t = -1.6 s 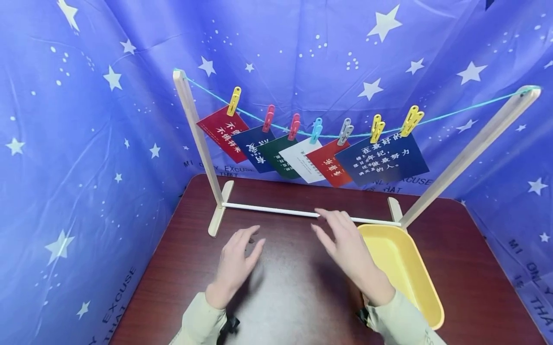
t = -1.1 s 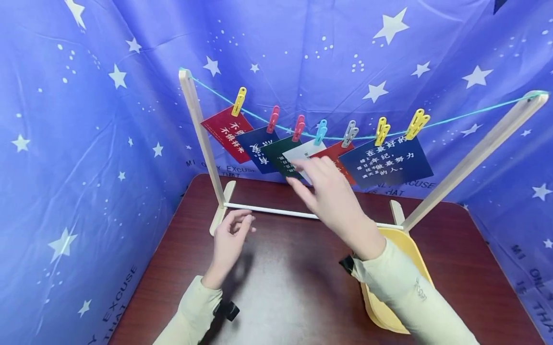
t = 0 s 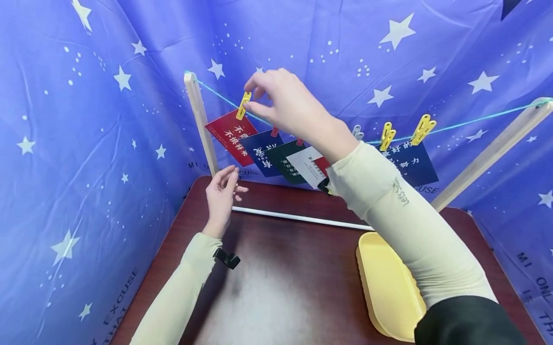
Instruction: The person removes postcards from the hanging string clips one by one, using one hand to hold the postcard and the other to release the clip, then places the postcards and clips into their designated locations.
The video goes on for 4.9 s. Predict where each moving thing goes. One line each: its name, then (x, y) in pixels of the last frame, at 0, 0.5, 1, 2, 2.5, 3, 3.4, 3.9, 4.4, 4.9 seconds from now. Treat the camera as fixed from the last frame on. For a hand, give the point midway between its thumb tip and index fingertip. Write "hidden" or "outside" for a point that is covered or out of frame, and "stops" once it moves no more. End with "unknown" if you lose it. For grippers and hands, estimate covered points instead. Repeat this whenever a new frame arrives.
red postcard with white text: (234, 137) (234, 137) (234, 137) (233, 140) (231, 141) (229, 141) (228, 142) (222, 145) (219, 148) (217, 149)
yellow clothespin: (244, 105) (243, 106) (243, 105) (244, 106) (244, 104) (244, 105) (244, 101) (244, 99) (251, 98) (264, 103)
left hand: (242, 170) (243, 162) (246, 161) (245, 163) (243, 165) (243, 166) (240, 169) (233, 172) (228, 174) (225, 175)
right hand: (253, 98) (248, 95) (248, 96) (250, 98) (252, 96) (253, 96) (254, 92) (256, 90) (265, 88) (279, 94)

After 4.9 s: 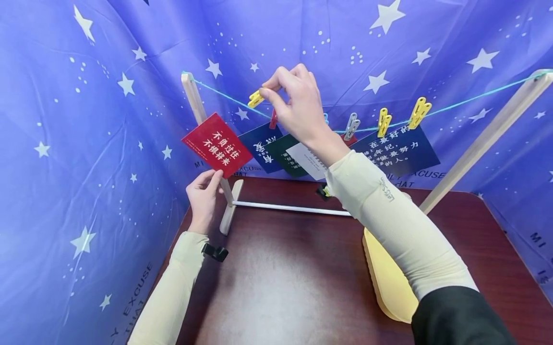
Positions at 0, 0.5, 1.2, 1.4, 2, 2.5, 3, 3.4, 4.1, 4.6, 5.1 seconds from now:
red postcard with white text: (217, 146) (213, 147) (217, 147) (222, 147) (231, 149) (236, 154) (245, 161) (254, 166) (271, 182) (281, 193) (296, 208)
yellow clothespin: (257, 98) (271, 108) (289, 122) (293, 127) (308, 139) (321, 151) (336, 164) (346, 174) (366, 187) (376, 200) (382, 208)
left hand: (227, 171) (222, 174) (229, 174) (233, 176) (241, 180) (245, 186) (250, 190) (256, 195) (269, 209) (277, 219) (290, 233)
right hand: (270, 87) (285, 99) (302, 120) (305, 125) (319, 137) (333, 149) (349, 161) (358, 172) (379, 185) (389, 198) (393, 208)

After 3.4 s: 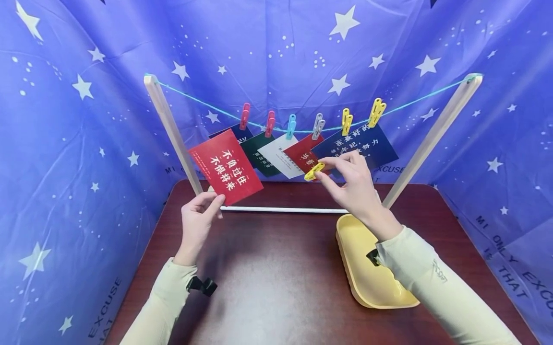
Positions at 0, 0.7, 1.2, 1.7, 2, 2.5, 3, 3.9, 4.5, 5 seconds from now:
red postcard with white text: (226, 168) (244, 183) (254, 193) (270, 208) (275, 213) (281, 224) (288, 236) (286, 251) stops
yellow clothespin: (314, 172) (334, 184) (344, 195) (350, 202) (353, 207) (359, 211) (360, 217) (357, 228) (355, 234) (354, 251)
left hand: (229, 197) (243, 210) (252, 220) (265, 232) (270, 237) (276, 246) (281, 255) (280, 266) stops
right hand: (326, 169) (346, 181) (355, 192) (360, 201) (363, 206) (366, 211) (368, 217) (366, 224) (363, 228) (360, 243)

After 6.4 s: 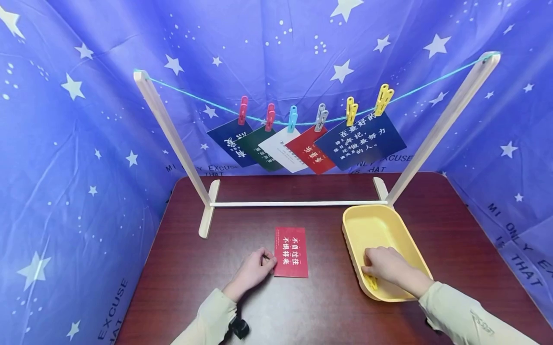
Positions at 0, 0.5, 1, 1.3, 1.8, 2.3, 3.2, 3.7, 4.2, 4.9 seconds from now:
left hand: (281, 262) (279, 261) (274, 262) (277, 267) (275, 266) (265, 245) (253, 217) (245, 198) (238, 177) (238, 161)
right hand: (373, 271) (373, 268) (373, 262) (375, 261) (376, 256) (368, 237) (334, 213) (308, 200) (281, 186) (249, 143)

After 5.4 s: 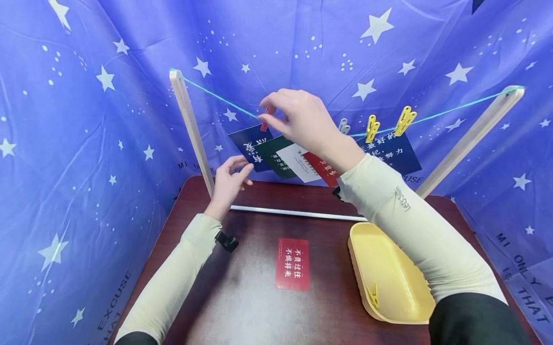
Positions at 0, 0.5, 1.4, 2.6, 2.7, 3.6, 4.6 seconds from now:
blue postcard with white text: (252, 149) (252, 149) (252, 151) (254, 152) (252, 152) (244, 153) (234, 163)
red clothespin: (267, 119) (267, 118) (267, 118) (270, 120) (270, 120) (272, 116) (290, 122)
left hand: (256, 161) (257, 163) (254, 167) (254, 170) (254, 170) (243, 173) (233, 184)
right hand: (267, 112) (276, 105) (274, 108) (280, 111) (280, 110) (287, 105) (308, 114)

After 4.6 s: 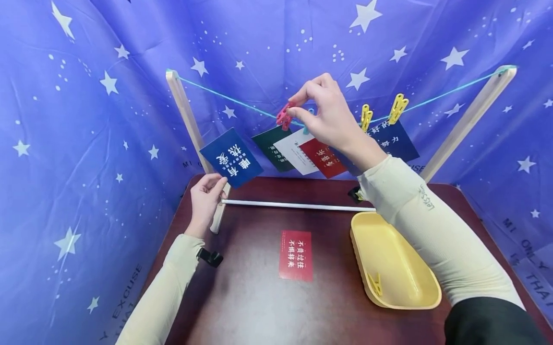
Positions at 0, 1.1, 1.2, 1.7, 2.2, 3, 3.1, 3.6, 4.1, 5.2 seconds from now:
blue postcard with white text: (232, 158) (247, 179) (248, 181) (257, 197) (267, 210) (281, 230) (281, 232) (284, 240) (289, 243) (295, 249)
red clothespin: (283, 116) (308, 141) (309, 143) (315, 154) (323, 171) (340, 197) (341, 200) (352, 212) (361, 222) (376, 243)
left hand: (233, 178) (244, 197) (245, 200) (253, 214) (261, 223) (272, 236) (272, 238) (276, 245) (283, 247) (289, 255)
right hand: (299, 107) (323, 136) (325, 139) (327, 152) (335, 172) (349, 197) (349, 200) (357, 208) (367, 218) (380, 240)

